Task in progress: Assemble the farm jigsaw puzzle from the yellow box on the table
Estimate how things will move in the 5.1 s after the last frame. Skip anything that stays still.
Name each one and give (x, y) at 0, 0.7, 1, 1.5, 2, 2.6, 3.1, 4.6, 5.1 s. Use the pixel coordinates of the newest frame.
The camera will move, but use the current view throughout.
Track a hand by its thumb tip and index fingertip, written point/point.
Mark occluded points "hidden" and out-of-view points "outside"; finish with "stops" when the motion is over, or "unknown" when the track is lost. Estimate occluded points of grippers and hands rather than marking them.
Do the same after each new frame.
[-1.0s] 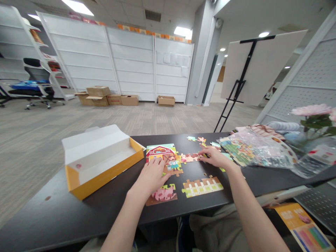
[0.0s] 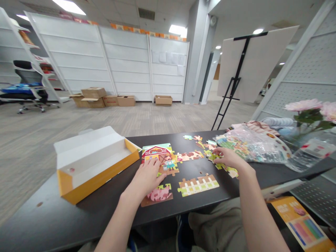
green patterned puzzle piece: (213, 157) (181, 147) (177, 147) (177, 147) (184, 147) stops
right hand: (215, 161)/(213, 155) (183, 145)/(181, 145) (179, 144)/(176, 145) (181, 145)/(177, 145) (186, 145)/(184, 145) (185, 146)/(183, 145) (192, 140)/(190, 140) (200, 148)/(201, 144) (197, 140)/(196, 140)

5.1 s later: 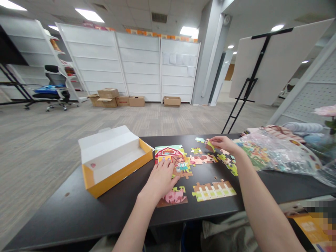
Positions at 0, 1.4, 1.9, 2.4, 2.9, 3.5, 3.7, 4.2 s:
brown and green path puzzle piece: (211, 146) (195, 191) (192, 193) (192, 194) (191, 194) (192, 194) (193, 194) (188, 195)
left hand: (178, 175)/(174, 170) (185, 205)/(183, 193) (183, 205)/(182, 193) (189, 203)/(184, 197) (186, 201)/(181, 199) (186, 202)/(186, 199) (188, 201)/(187, 200) (154, 211)/(156, 191)
right hand: (210, 143)/(208, 143) (194, 183)/(191, 185) (192, 185)/(188, 187) (197, 191)/(196, 186) (200, 203)/(198, 193) (201, 201)/(198, 194) stops

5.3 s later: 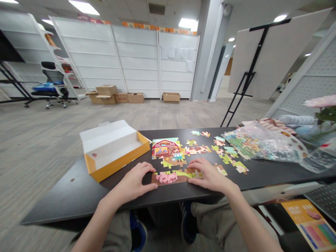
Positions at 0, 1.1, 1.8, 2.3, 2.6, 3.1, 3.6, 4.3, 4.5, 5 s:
pink pig puzzle section: (165, 178) (165, 174) (166, 174) (168, 173) (169, 172) (168, 172) (164, 173) (159, 174) (157, 174) (155, 174)
left hand: (157, 185)/(157, 174) (166, 178)/(166, 170) (174, 177)/(175, 173) (176, 175)/(175, 174) (176, 175)/(174, 174) (174, 177)/(174, 173) (163, 179)/(165, 169) (159, 178)/(162, 173) stops
right hand: (190, 181)/(188, 172) (187, 175)/(185, 168) (188, 174)/(185, 169) (188, 173)/(184, 169) (188, 174)/(183, 169) (187, 173)/(182, 172) (176, 176)/(170, 171) (175, 175)/(166, 174) (176, 175)/(166, 174) (173, 176)/(163, 171)

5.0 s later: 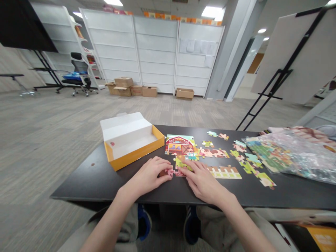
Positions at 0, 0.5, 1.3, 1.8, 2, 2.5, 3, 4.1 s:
pink pig puzzle section: (171, 172) (172, 170) (179, 174) (174, 173) stops
green and pale pink puzzle piece: hidden hidden hidden hidden hidden hidden (243, 156) (235, 153)
left hand: (172, 177)/(173, 171) (171, 175)/(173, 168) (186, 176)/(184, 174) (194, 177)/(190, 174) (200, 177)/(200, 171) (200, 178)/(197, 175) (201, 180)/(198, 177) (199, 178)/(198, 178)
right hand: (188, 177)/(177, 170) (189, 176)/(183, 168) (191, 175)/(184, 173) (210, 171)/(208, 172) (210, 174)/(207, 173) (212, 179)/(210, 176) (218, 176)/(216, 174) (235, 155)/(240, 154)

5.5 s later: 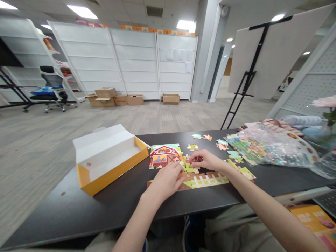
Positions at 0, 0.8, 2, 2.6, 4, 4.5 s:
pink and brown spotted puzzle piece: (222, 146) (222, 146) (220, 147) (212, 151) (202, 165) (202, 166)
left hand: (183, 177)/(182, 175) (194, 188)/(190, 174) (195, 187)/(191, 172) stops
right hand: (189, 166)/(188, 164) (218, 144)/(219, 147) (221, 151)/(223, 151) (215, 149)/(213, 146) (201, 169)/(197, 163) (201, 173)/(198, 167)

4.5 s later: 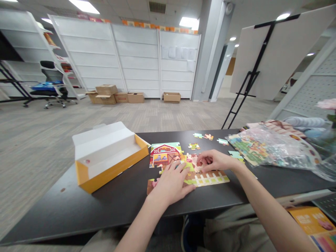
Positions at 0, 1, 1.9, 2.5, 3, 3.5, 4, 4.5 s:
lime green puzzle piece: (231, 164) (231, 164) (231, 164) (231, 164) (231, 163) (231, 164) (214, 150) (191, 145)
left hand: (196, 186)/(192, 171) (197, 185)/(192, 171) (194, 178)/(188, 173) (194, 178)/(189, 173) (194, 178)/(189, 173) (194, 178)/(189, 173) (195, 181)/(189, 174) (196, 184)/(189, 174)
right hand: (202, 173)/(199, 166) (202, 172)/(200, 167) (243, 174)/(247, 169) (248, 170)/(245, 163) (230, 164)/(235, 163) (229, 161)/(231, 161) (214, 150)/(218, 149) (189, 145)/(191, 146)

